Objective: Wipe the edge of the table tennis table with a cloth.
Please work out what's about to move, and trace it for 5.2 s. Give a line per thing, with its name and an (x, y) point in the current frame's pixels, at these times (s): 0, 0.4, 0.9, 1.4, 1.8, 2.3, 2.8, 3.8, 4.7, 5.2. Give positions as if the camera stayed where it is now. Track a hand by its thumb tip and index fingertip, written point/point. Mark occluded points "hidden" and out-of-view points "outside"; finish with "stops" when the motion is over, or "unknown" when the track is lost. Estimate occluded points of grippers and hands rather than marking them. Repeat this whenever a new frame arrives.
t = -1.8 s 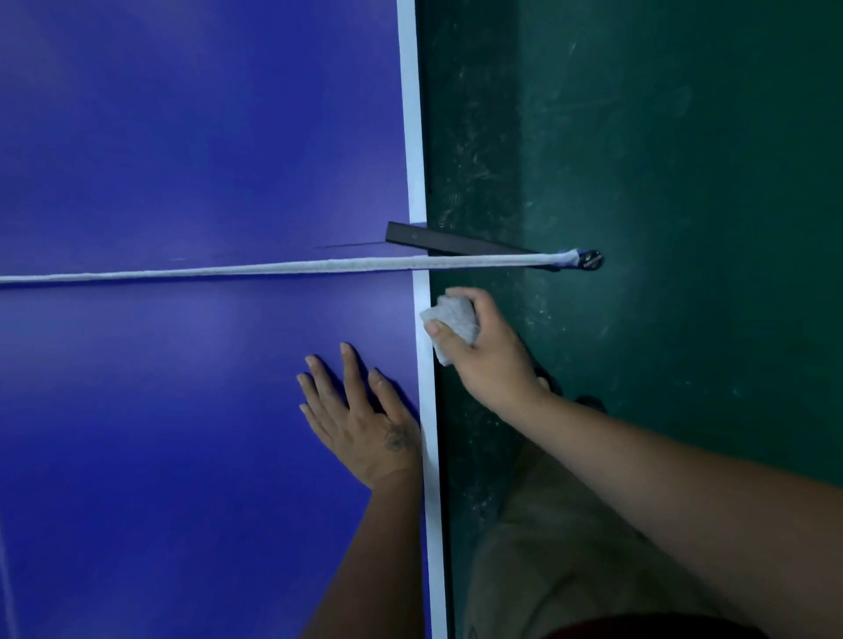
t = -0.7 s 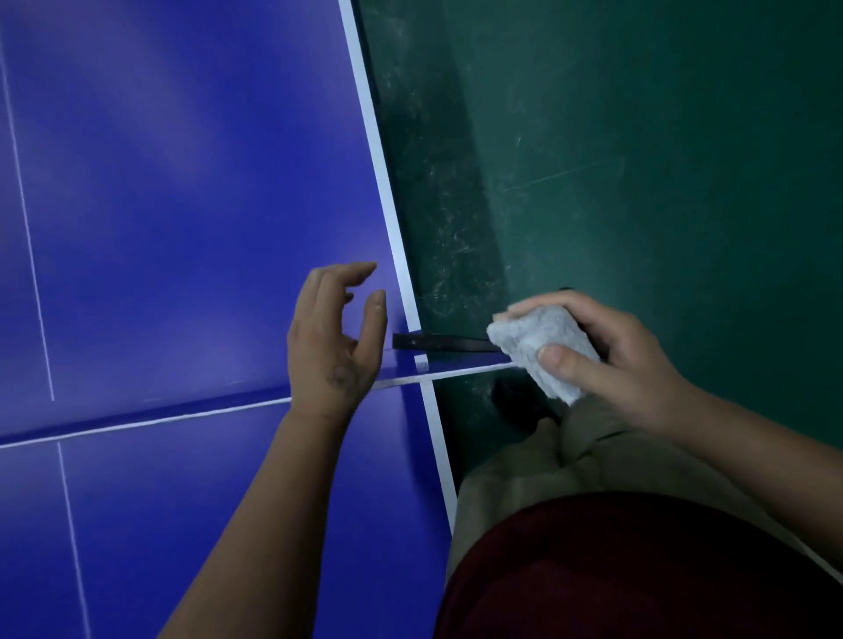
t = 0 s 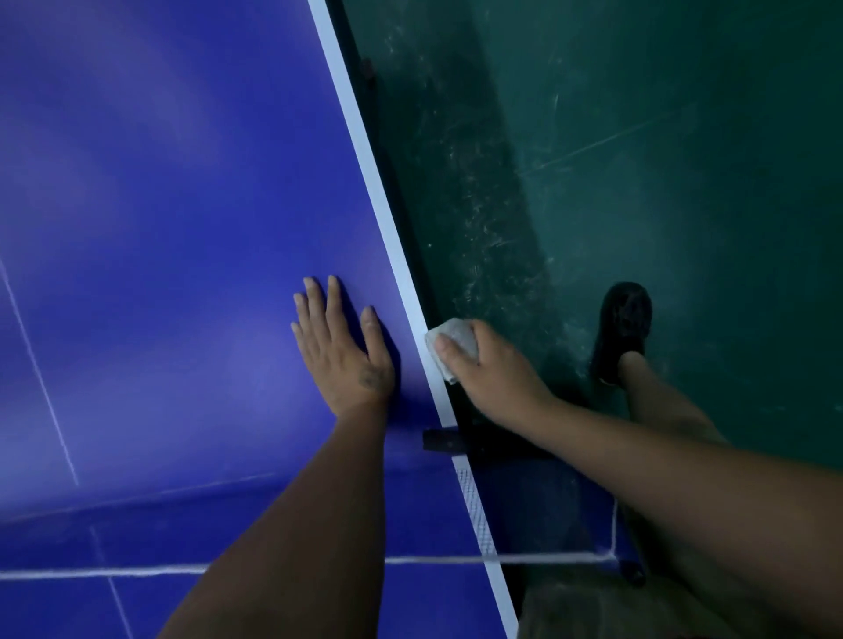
folded light gray cloth: (452, 345) (400, 252) (408, 295) (383, 216) (344, 96) (346, 89) (341, 63) outside outside outside
left hand: (360, 312)/(325, 282) (353, 313)/(326, 283) (353, 315)/(327, 285) (353, 318)/(325, 289) (288, 155)/(251, 144) (272, 63)/(235, 50) (273, 69)/(237, 54) (282, 86)/(247, 68) outside outside
right hand: (436, 336)/(451, 329) (384, 243)/(419, 229) (390, 286)/(432, 263) (364, 204)/(405, 192) (324, 80)/(369, 82) (324, 68)/(368, 71) (313, 39)/(364, 44) outside outside outside

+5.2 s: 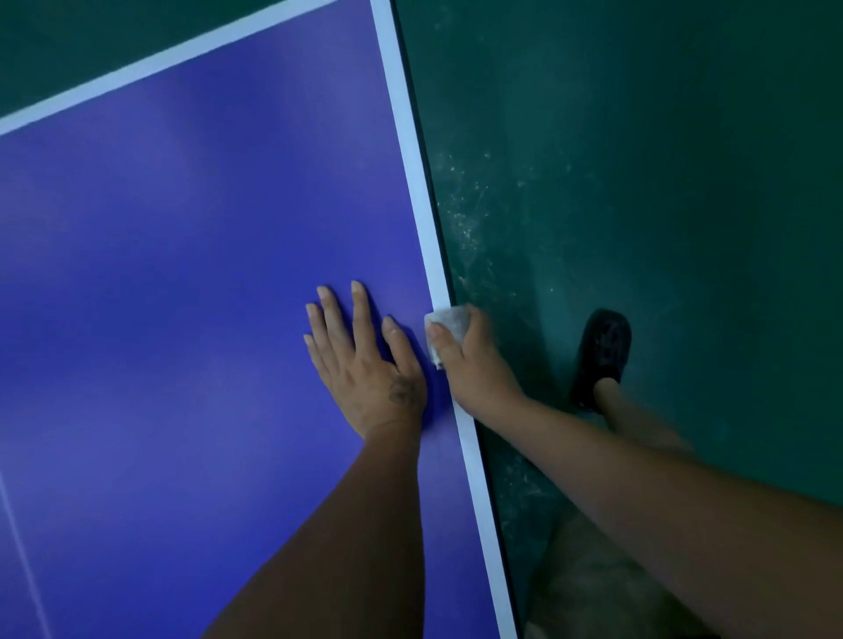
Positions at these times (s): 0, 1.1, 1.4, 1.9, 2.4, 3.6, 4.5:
folded light gray cloth: (448, 331) (417, 183) (411, 168) (406, 114) outside (225, 67) (219, 70)
left hand: (377, 322)/(348, 290) (377, 322)/(350, 290) (377, 325)/(347, 291) (257, 96)/(199, 109) (226, 66)/(183, 96) (227, 97)/(190, 108) (234, 101)/(197, 111)
right hand: (430, 324)/(454, 311) (401, 169)/(427, 178) (389, 145)/(410, 170) (379, 96)/(420, 88) outside (205, 62)/(252, 81) (192, 66)/(218, 73)

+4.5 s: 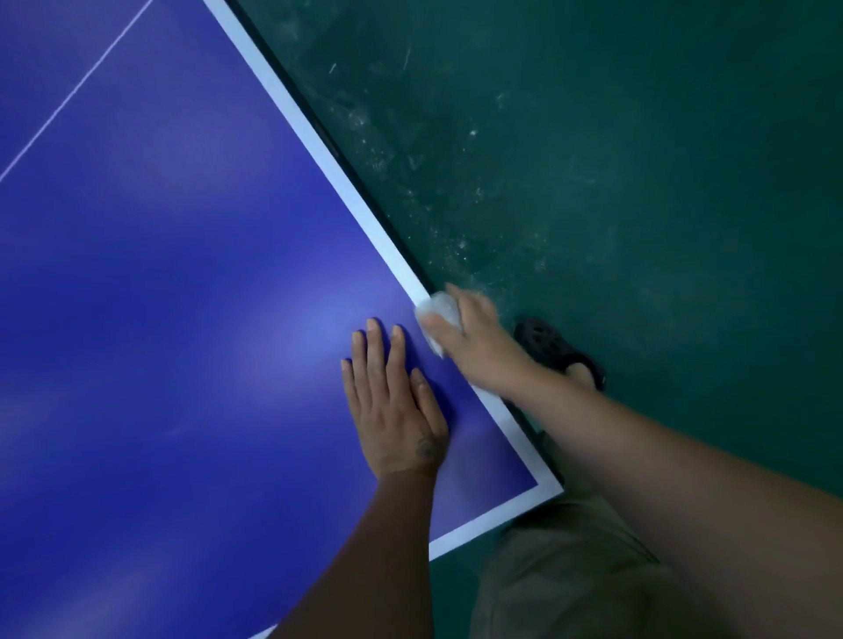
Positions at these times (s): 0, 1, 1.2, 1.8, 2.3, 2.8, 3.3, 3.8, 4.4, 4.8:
folded light gray cloth: (439, 318) (360, 211) (337, 176) (251, 53) (240, 35) (254, 53) (232, 18) outside outside outside
left hand: (406, 371)/(385, 331) (326, 281)/(319, 258) (243, 164)/(233, 147) (189, 71)/(154, 55) (191, 81)/(159, 64) (194, 86)/(165, 71) (187, 84)/(162, 78) outside outside outside
right hand: (421, 316)/(446, 289) (339, 206)/(356, 226) (314, 172)/(337, 186) (222, 31)/(266, 59) (213, 17)/(248, 46) (224, 34)/(266, 45) outside/(243, 12) outside outside outside

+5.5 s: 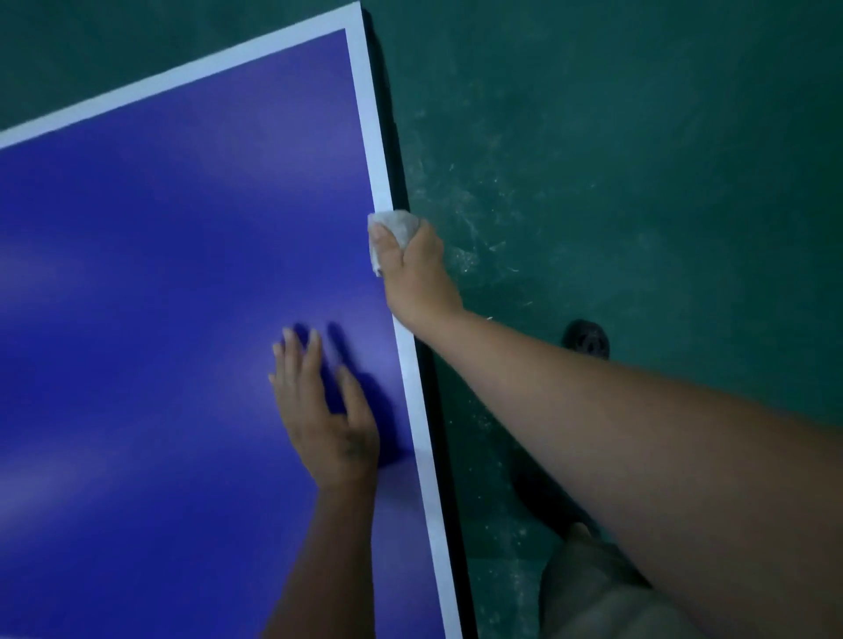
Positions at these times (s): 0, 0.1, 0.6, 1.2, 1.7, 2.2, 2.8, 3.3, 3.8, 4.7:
folded light gray cloth: (393, 236) (400, 280) (377, 124) (368, 56) (364, 39) (305, 60) (295, 71) (229, 79) (145, 116) (135, 112)
left hand: (336, 370)/(312, 336) (310, 273)/(286, 234) (296, 114)/(262, 83) (294, 119)/(264, 86) (297, 129)/(263, 96) (248, 159)/(194, 176) (217, 178)/(182, 211) (199, 164)/(176, 211) (198, 167)/(174, 212) (33, 218)/(29, 247)
right hand: (373, 227)/(394, 227) (380, 273)/(418, 249) (355, 102)/(380, 125) (349, 32)/(374, 69) (339, 16)/(368, 54) (279, 53)/(316, 58) (271, 60)/(298, 66) (196, 68)/(235, 83) (119, 108)/(161, 119) (105, 104)/(147, 114)

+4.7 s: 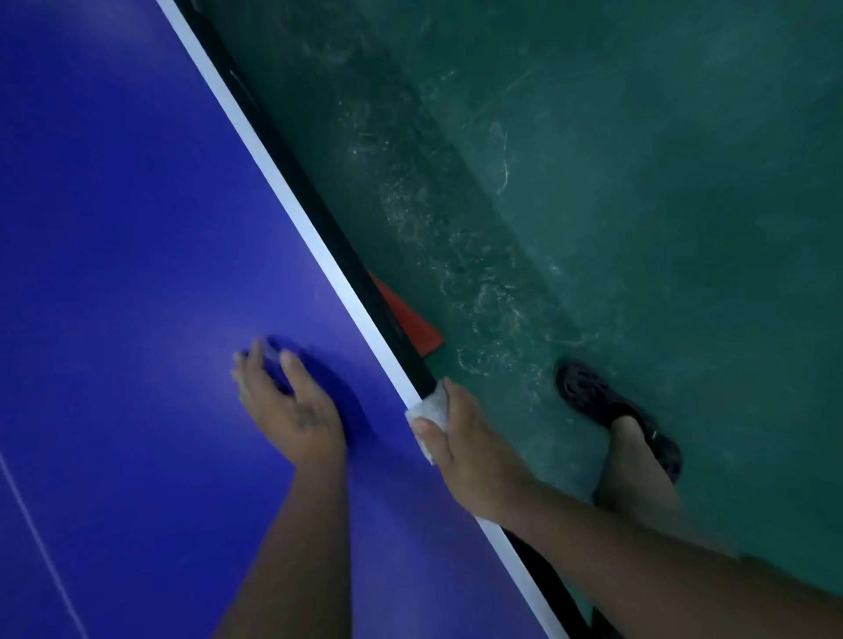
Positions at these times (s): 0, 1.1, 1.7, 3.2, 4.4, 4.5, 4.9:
folded light gray cloth: (429, 416) (281, 172) (247, 123) outside outside outside outside
left hand: (284, 360)/(258, 349) (258, 276)/(228, 269) (175, 141)/(152, 128) (138, 64)/(110, 54) outside stops
right hand: (418, 415)/(441, 381) (257, 161)/(285, 186) (220, 106)/(255, 122) outside outside outside outside

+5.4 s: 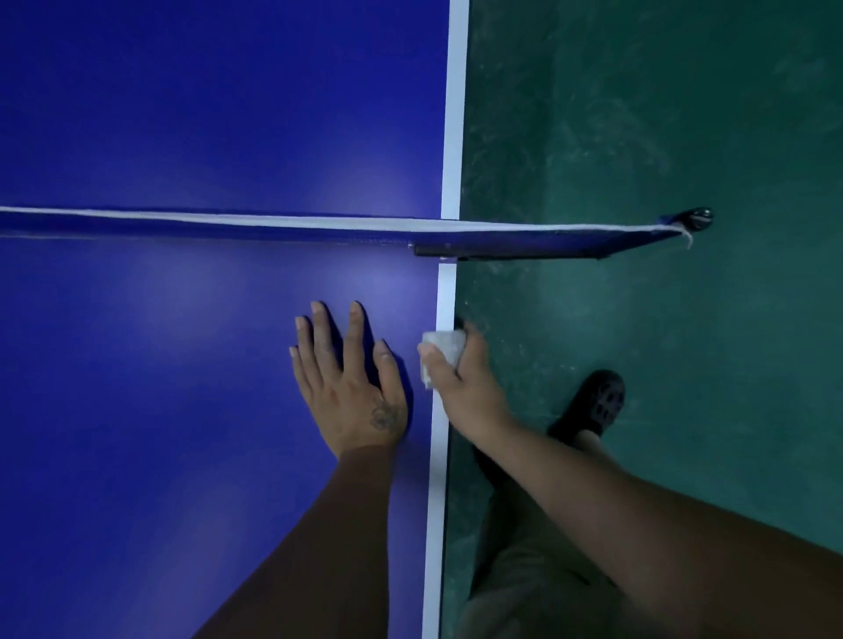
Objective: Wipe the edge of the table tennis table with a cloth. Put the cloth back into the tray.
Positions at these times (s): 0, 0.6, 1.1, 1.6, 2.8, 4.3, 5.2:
folded light gray cloth: (444, 354) (466, 310) (510, 405) (555, 499) outside outside outside
left hand: (369, 343)/(342, 307) (372, 342)/(348, 308) (413, 384)/(377, 331) (406, 545)/(353, 470) outside outside outside
right hand: (423, 347)/(444, 325) (446, 305)/(463, 289) (484, 403)/(504, 356) (521, 510)/(545, 445) outside outside outside

